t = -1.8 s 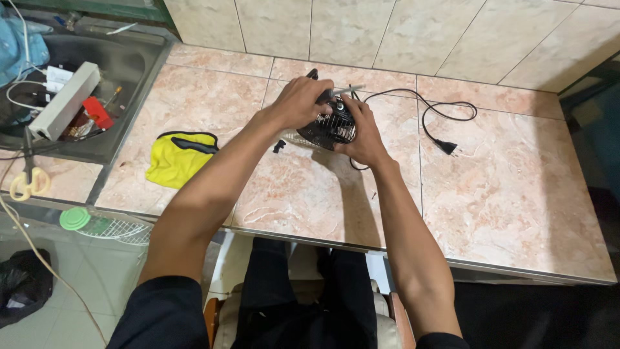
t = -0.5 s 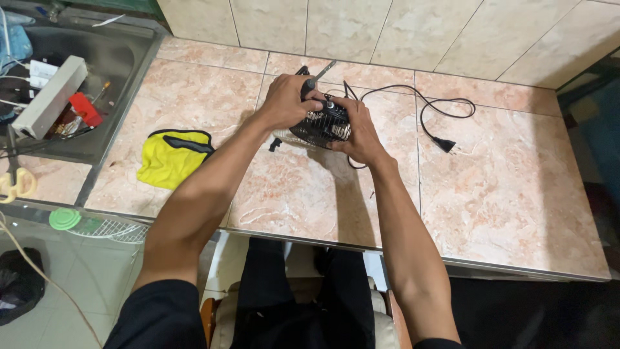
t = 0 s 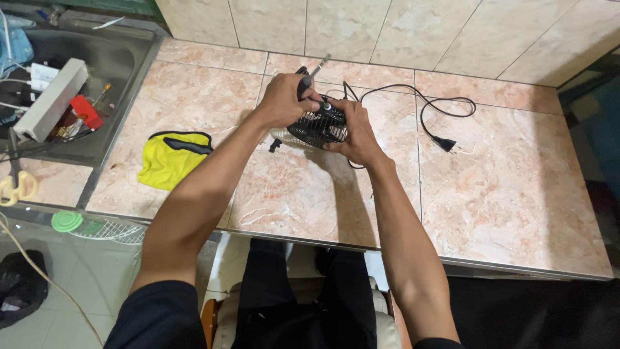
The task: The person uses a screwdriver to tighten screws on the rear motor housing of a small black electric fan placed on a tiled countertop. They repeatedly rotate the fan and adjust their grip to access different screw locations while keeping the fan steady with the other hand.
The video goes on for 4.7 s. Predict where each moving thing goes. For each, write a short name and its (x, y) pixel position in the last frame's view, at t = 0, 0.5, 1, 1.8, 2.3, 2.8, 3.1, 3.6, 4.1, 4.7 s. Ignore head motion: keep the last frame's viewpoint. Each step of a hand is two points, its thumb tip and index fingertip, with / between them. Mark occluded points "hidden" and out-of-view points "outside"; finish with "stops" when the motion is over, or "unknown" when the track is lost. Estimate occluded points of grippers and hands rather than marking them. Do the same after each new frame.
black-handled screwdriver: (310, 78) (312, 78) (294, 78) hidden hidden hidden hidden hidden hidden (321, 105)
left hand: (317, 106)/(301, 101) (321, 106)/(314, 95) (296, 88)/(288, 81) (309, 83)/(307, 81) (322, 87)/(313, 82) (334, 105)/(316, 86) (334, 98)/(329, 82) (334, 102)/(329, 83) (333, 102)/(329, 90) (326, 102)/(327, 82)

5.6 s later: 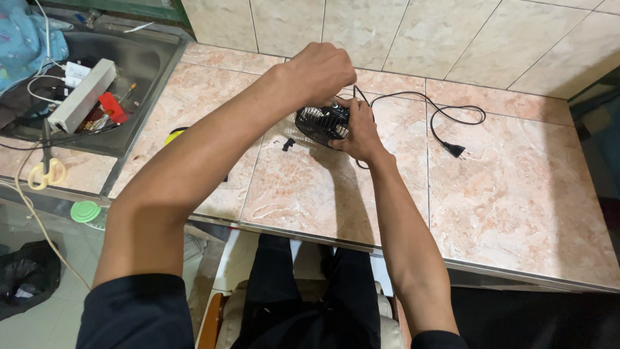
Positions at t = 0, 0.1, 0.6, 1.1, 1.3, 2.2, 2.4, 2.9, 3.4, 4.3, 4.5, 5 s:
small black electric fan: (324, 123) (322, 121) (334, 126) (336, 122) (338, 122) (339, 128) (339, 126) (345, 126) (345, 126) (330, 115) (330, 116) (339, 111)
black-handled screwdriver: (325, 100) (324, 100) (301, 69) (316, 77) (313, 76) (346, 80) (357, 78) (388, 89) (401, 70) (332, 50) (334, 49) (335, 45)
left hand: (328, 89)/(334, 82) (322, 99)/(326, 82) (322, 82)/(301, 80) (319, 90)/(310, 82) (319, 91)/(310, 85) (334, 91)/(336, 81) (337, 91)/(347, 73) (371, 93)/(376, 82) (393, 63)/(400, 54) (338, 62)/(336, 57) (339, 64)/(340, 58) (345, 57)/(344, 55)
right hand: (332, 146)/(341, 101) (330, 147)/(339, 101) (338, 157)/(333, 128) (340, 157)/(331, 135) (343, 158)/(335, 134) (349, 163)/(342, 130) (347, 160)/(342, 126) (345, 155)/(342, 116) (346, 154)/(350, 112) (345, 145)/(343, 88) (348, 144)/(341, 88) (349, 125)/(352, 85)

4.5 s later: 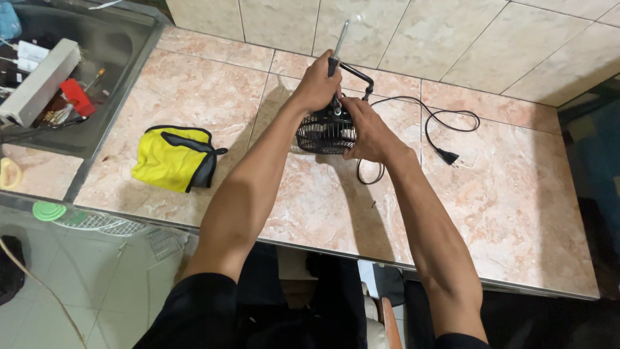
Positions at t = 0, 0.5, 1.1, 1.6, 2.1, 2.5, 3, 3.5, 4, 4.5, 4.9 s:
small black electric fan: (328, 128) (338, 124) (352, 128) (359, 130) (357, 133) (352, 126) (345, 130) (346, 131) (344, 129) (343, 130) (343, 134)
black-handled screwdriver: (335, 56) (336, 52) (349, 61) (358, 65) (358, 75) (353, 91) (349, 92) (350, 93) (353, 92) (352, 82) (353, 86)
left hand: (340, 73)/(341, 66) (346, 65)/(345, 64) (359, 70)/(355, 69) (368, 75)/(364, 70) (372, 88)/(361, 75) (345, 92)/(340, 91) (345, 101)/(353, 95) (345, 97)/(350, 89) (340, 102)/(349, 96) (359, 96)/(340, 101) (356, 103)/(340, 104)
right hand: (346, 158)/(341, 99) (350, 140)/(355, 98) (372, 109)/(371, 104) (377, 113)/(377, 109) (384, 112)/(383, 107) (339, 135)/(376, 98) (339, 132)/(364, 98) (338, 134)/(358, 98) (340, 132)/(359, 97) (337, 133)/(357, 98) (336, 136)/(359, 102)

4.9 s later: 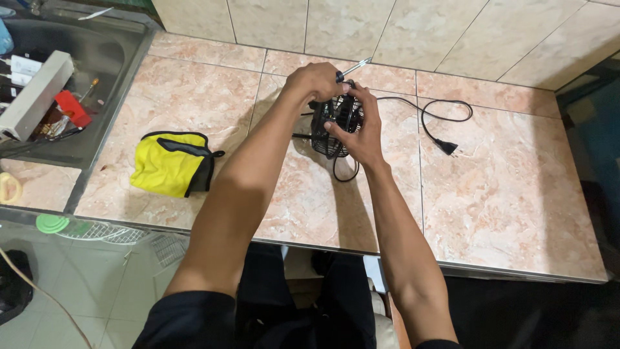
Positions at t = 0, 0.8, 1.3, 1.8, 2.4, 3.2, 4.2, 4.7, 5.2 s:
black-handled screwdriver: (344, 74) (319, 66) (326, 65) (331, 71) (325, 70) (343, 69) (347, 78) (354, 77) (343, 64)
left hand: (347, 91)/(331, 93) (316, 67)/(307, 55) (336, 74)/(329, 55) (341, 81)/(334, 59) (336, 79)/(328, 58) (354, 70)/(370, 48) (358, 75)/(370, 59) (362, 71)/(378, 60) (349, 63)/(357, 43)
right hand: (328, 126)/(349, 90) (327, 131)/(348, 94) (325, 136)/(346, 98) (323, 138)/(344, 99) (322, 138)/(343, 101) (322, 137)/(344, 99) (321, 138)/(343, 101) (319, 136)/(340, 92) (315, 132)/(337, 89)

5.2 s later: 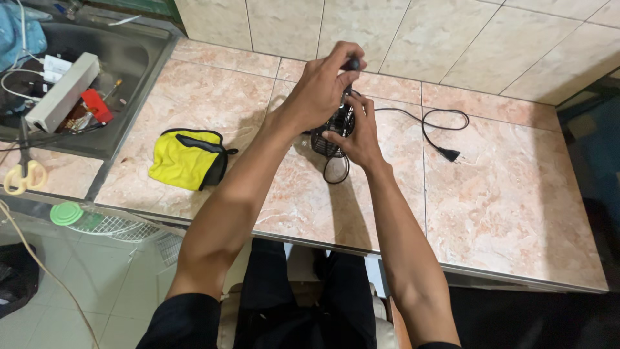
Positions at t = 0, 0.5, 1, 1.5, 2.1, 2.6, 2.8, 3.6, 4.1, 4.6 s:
black-handled screwdriver: (351, 72) (343, 69) (340, 71) (273, 89) (288, 87) (297, 87) (298, 86) (297, 85) (312, 39) (335, 65)
left hand: (356, 70)/(363, 53) (347, 62)/(356, 50) (339, 62)/(352, 49) (332, 97)/(329, 84) (332, 106)/(336, 99) (332, 107)/(335, 101) (332, 106)/(334, 100) (332, 105)/(334, 98) (332, 36)/(319, 41) (350, 64)/(343, 51)

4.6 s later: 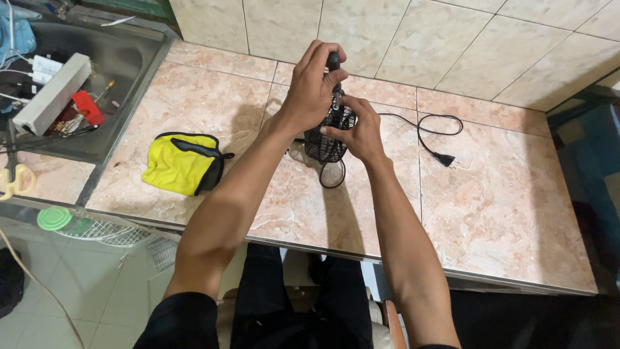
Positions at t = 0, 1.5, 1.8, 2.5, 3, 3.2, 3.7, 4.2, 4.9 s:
black-handled screwdriver: (334, 70) (365, 83) (357, 85) (358, 83) hidden hidden hidden hidden (333, 100)
left hand: (349, 69)/(342, 56) (357, 87)/(385, 76) (356, 91)/(384, 80) (350, 81)/(373, 76) (355, 84)/(359, 77) (343, 85)/(332, 76) (336, 90)/(331, 79) (336, 96)/(336, 84) (332, 91)/(329, 78)

